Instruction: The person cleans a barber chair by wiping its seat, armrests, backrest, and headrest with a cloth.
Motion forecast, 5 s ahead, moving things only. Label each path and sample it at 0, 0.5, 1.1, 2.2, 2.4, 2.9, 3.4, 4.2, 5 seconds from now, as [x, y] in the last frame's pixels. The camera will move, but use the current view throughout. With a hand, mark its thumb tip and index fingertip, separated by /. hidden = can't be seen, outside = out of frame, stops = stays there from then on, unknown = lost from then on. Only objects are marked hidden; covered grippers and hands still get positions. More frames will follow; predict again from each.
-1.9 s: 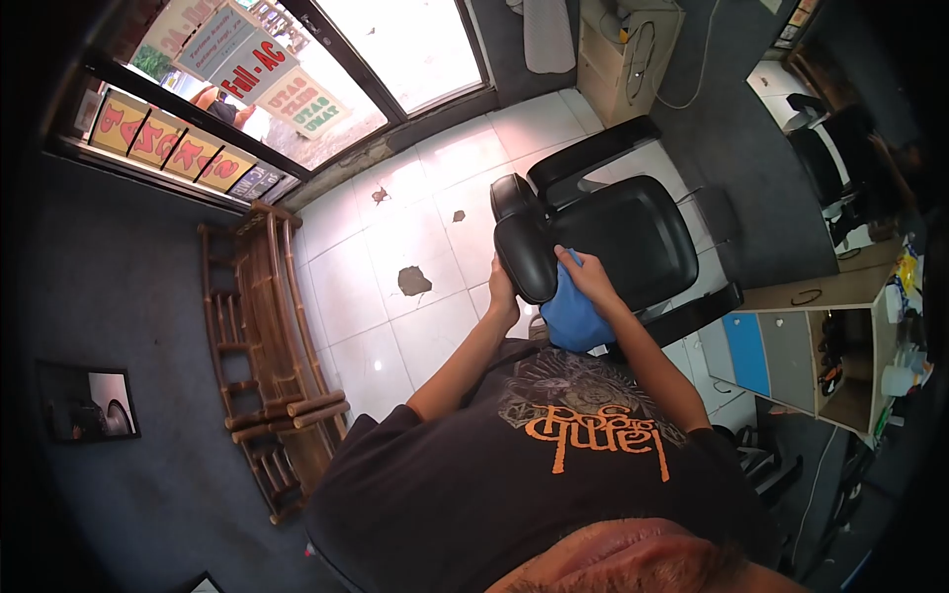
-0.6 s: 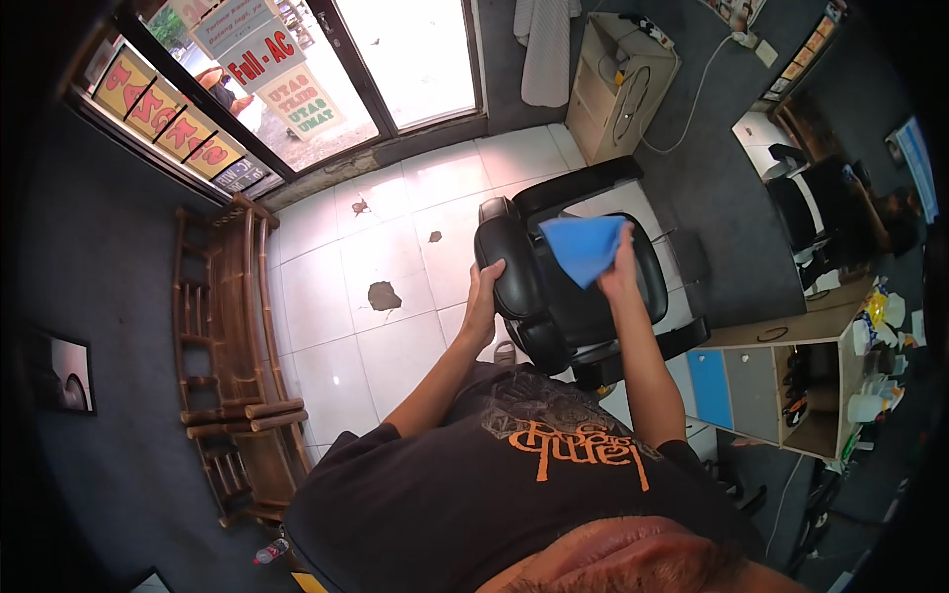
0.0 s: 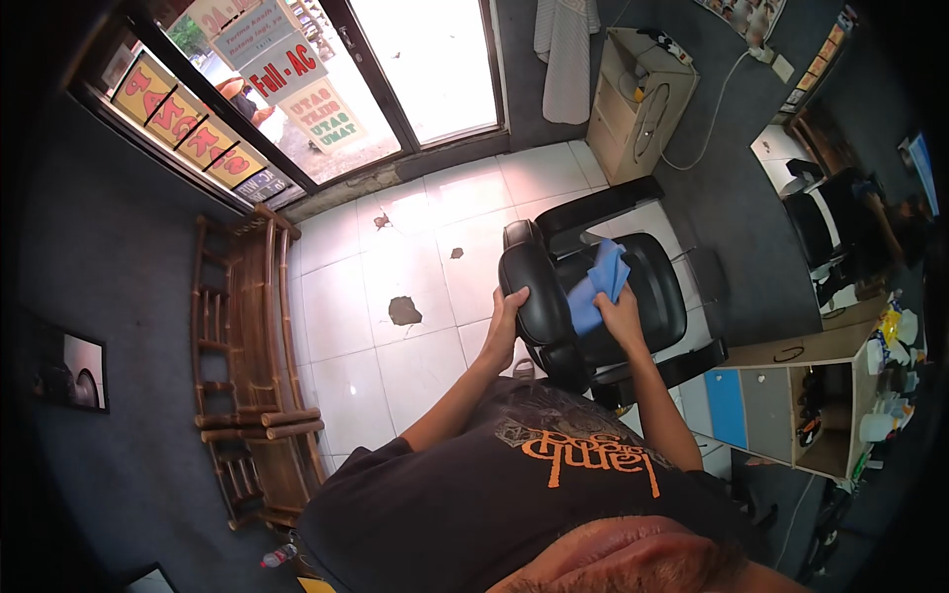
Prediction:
blue cleaning cloth: [598, 286] [565, 281] [577, 301] [584, 340] [587, 286] [575, 309] [574, 283] [594, 326] [535, 332]
left hand: [522, 290]/[519, 283] [521, 291]/[518, 283] [526, 291]/[518, 284] [534, 294]/[522, 284] [530, 295]/[519, 282] [536, 297]/[522, 283] [520, 289]/[523, 284] [522, 260]/[536, 275] [528, 262]/[524, 270]
right hand: [597, 297]/[601, 279] [559, 262]/[538, 273] [584, 281]/[563, 297] [570, 279]/[553, 291] [603, 258]/[585, 267] [567, 264]/[541, 278] [594, 272]/[573, 270] [598, 326]/[587, 325] [539, 329]/[536, 315]

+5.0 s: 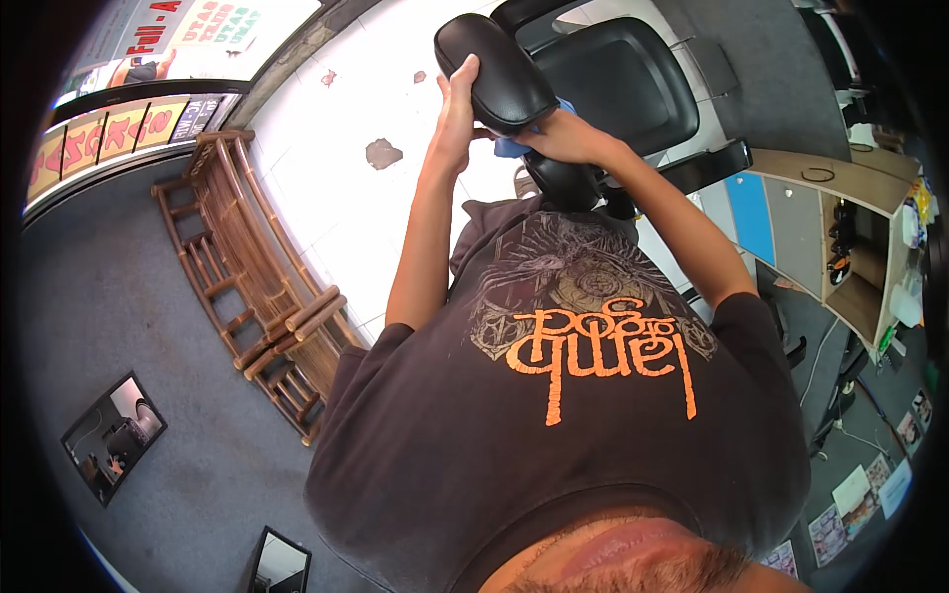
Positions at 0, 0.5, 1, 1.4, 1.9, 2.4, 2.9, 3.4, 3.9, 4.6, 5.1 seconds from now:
blue cleaning cloth: [515, 144] [571, 114] [530, 138] [572, 147] [571, 130] [567, 130] [562, 74] [563, 113] [546, 72] [574, 98] [572, 128]
right hand: [517, 140]/[510, 123] [569, 134]/[567, 135] [529, 145]/[523, 127] [581, 186]/[571, 163] [580, 139]/[570, 143] [575, 126]/[560, 136] [587, 48]/[556, 55] [562, 87]/[544, 96] [546, 71]/[537, 81] [574, 93]/[563, 108] [571, 127]/[561, 133]

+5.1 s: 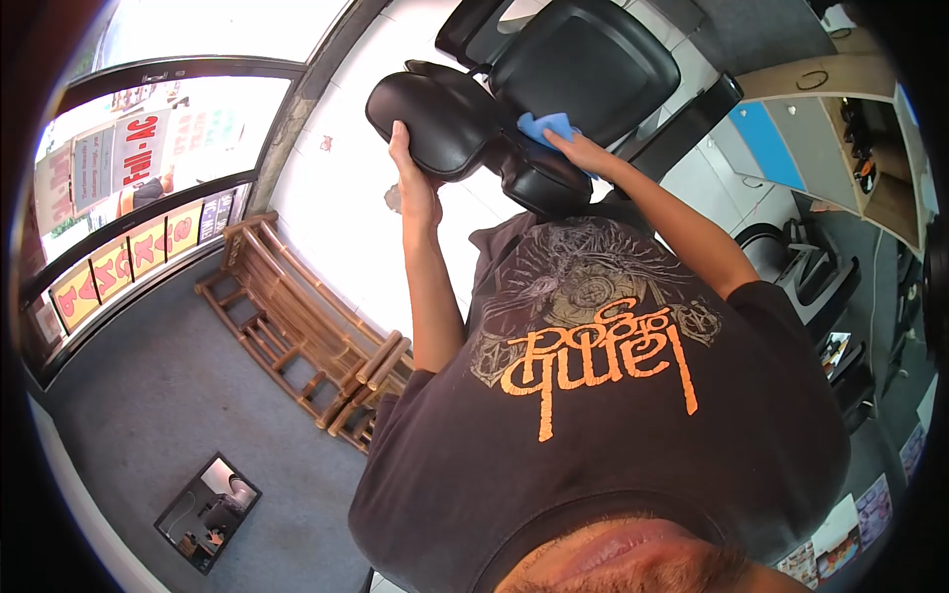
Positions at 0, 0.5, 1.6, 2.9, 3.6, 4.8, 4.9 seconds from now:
blue cleaning cloth: [547, 129] [502, 109] [485, 185] [536, 180] [526, 189] [475, 88] [486, 96]
left hand: [394, 122]/[420, 113] [394, 122]/[418, 110] [411, 122]/[430, 105] [397, 125]/[434, 113] [409, 123]/[415, 115] [454, 160]/[426, 129] [458, 163]/[423, 129]
right hand: [543, 130]/[540, 136] [492, 134]/[483, 110] [484, 201]/[473, 172] [524, 229]/[515, 207] [523, 193]/[519, 163] [464, 92]/[465, 106] [473, 104]/[476, 119]

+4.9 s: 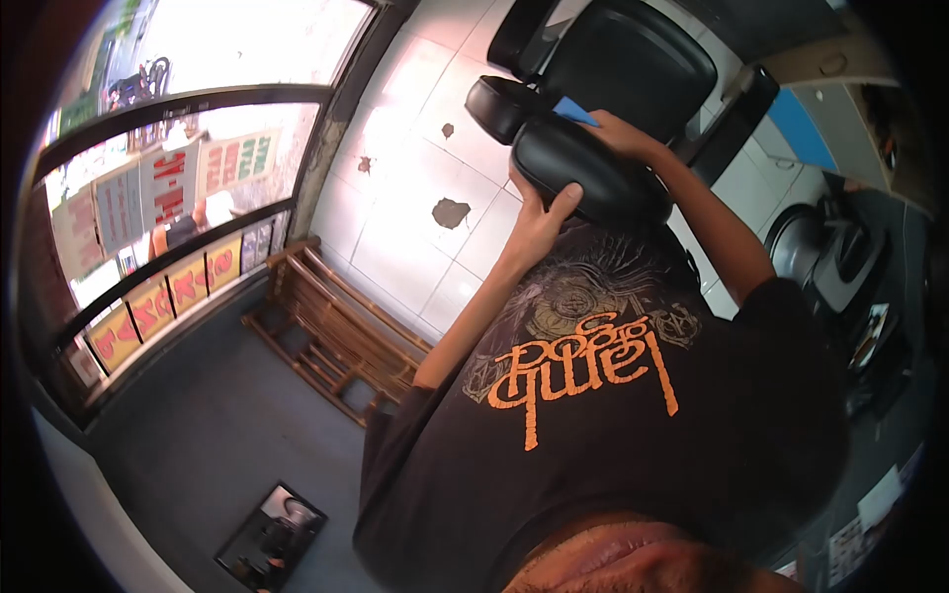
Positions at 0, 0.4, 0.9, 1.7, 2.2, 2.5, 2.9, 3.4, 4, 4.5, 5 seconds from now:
blue cleaning cloth: [574, 113] [542, 117] [502, 95] [498, 123] [508, 121] [511, 113] [528, 102] [537, 91] [503, 98] [508, 94] [497, 96]
left hand: [573, 185]/[519, 149] [580, 192]/[515, 156] [513, 164]/[522, 148] [513, 165]/[493, 133] [518, 153]/[509, 141] [518, 142]/[492, 121] [527, 138]/[538, 99] [530, 123]/[528, 97] [514, 120]/[492, 88] [511, 111]/[482, 85] [522, 110]/[486, 84]
right hand: [565, 122]/[563, 136] [535, 125]/[544, 132] [501, 91]/[517, 91] [507, 132]/[503, 120] [522, 149]/[539, 78] [534, 164]/[549, 98] [536, 163]/[549, 109] stops

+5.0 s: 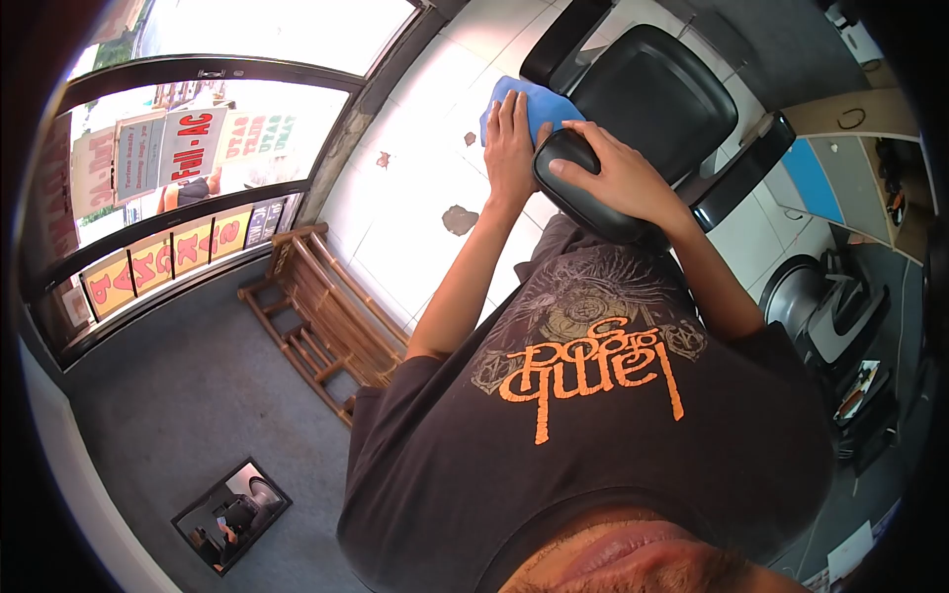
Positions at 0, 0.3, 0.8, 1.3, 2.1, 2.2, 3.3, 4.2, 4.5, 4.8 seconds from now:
blue cleaning cloth: [526, 108] [543, 108] [527, 110] [532, 106] [540, 113] [539, 110] [525, 111] [604, 135] [610, 148] [619, 155]
left hand: [548, 125]/[518, 95] [538, 103]/[521, 87] [554, 134]/[543, 102] [511, 80]/[510, 86] [531, 81]/[531, 93] [531, 80]/[535, 95] [543, 156]/[573, 126] [625, 142]/[603, 139] [621, 157]/[593, 144] [624, 163]/[597, 161]
right hand: [557, 170]/[570, 126] [556, 169]/[572, 126] [557, 169]/[573, 126] [557, 170]/[574, 126] [559, 170]/[573, 127] [559, 167]/[572, 126] [627, 188]/[620, 166] [622, 204]/[621, 171] [629, 204]/[625, 174] [633, 203]/[628, 173]

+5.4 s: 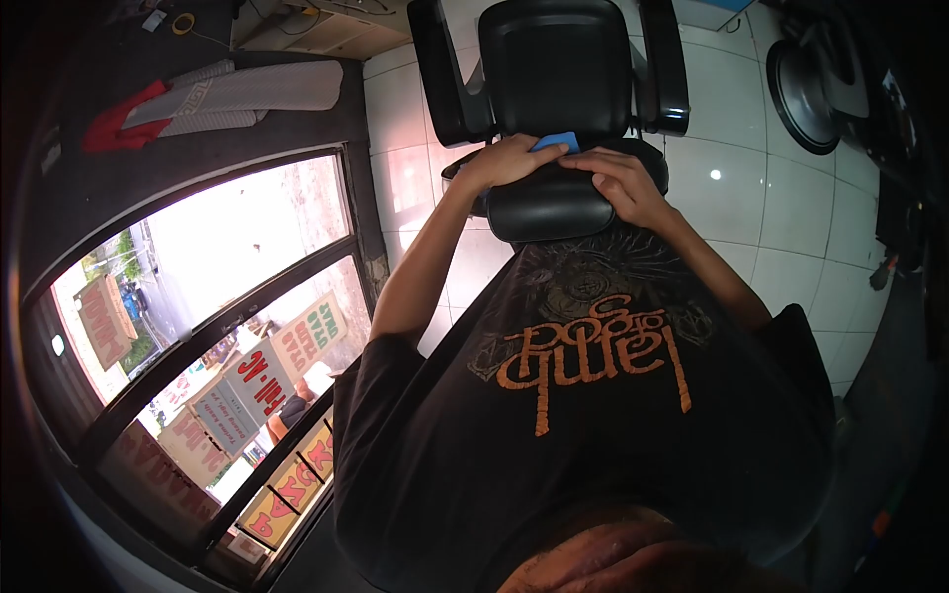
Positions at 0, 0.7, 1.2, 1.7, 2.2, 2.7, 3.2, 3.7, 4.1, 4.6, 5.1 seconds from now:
blue cleaning cloth: [553, 144] [544, 139] [503, 138] [461, 132] [458, 134] [439, 170] [442, 159] [430, 173] [457, 142] [456, 150] [482, 130]
left hand: [563, 147]/[541, 155] [537, 134]/[526, 142] [494, 139]/[490, 138] [449, 137]/[466, 142] [444, 140]/[460, 146] [447, 179]/[466, 165] [447, 166]/[466, 158] [440, 183]/[444, 174] [461, 152]/[470, 149] [456, 166]/[459, 160] [472, 142]/[476, 150]
right hand: [599, 179]/[571, 161] [593, 179]/[570, 162] [593, 176]/[570, 160] [592, 172]/[569, 157] [588, 172]/[566, 157] [587, 169]/[566, 156] [583, 170]/[565, 159] [581, 166]/[565, 159] [583, 153]/[575, 156] [616, 137]/[611, 144] [617, 130]/[619, 144]

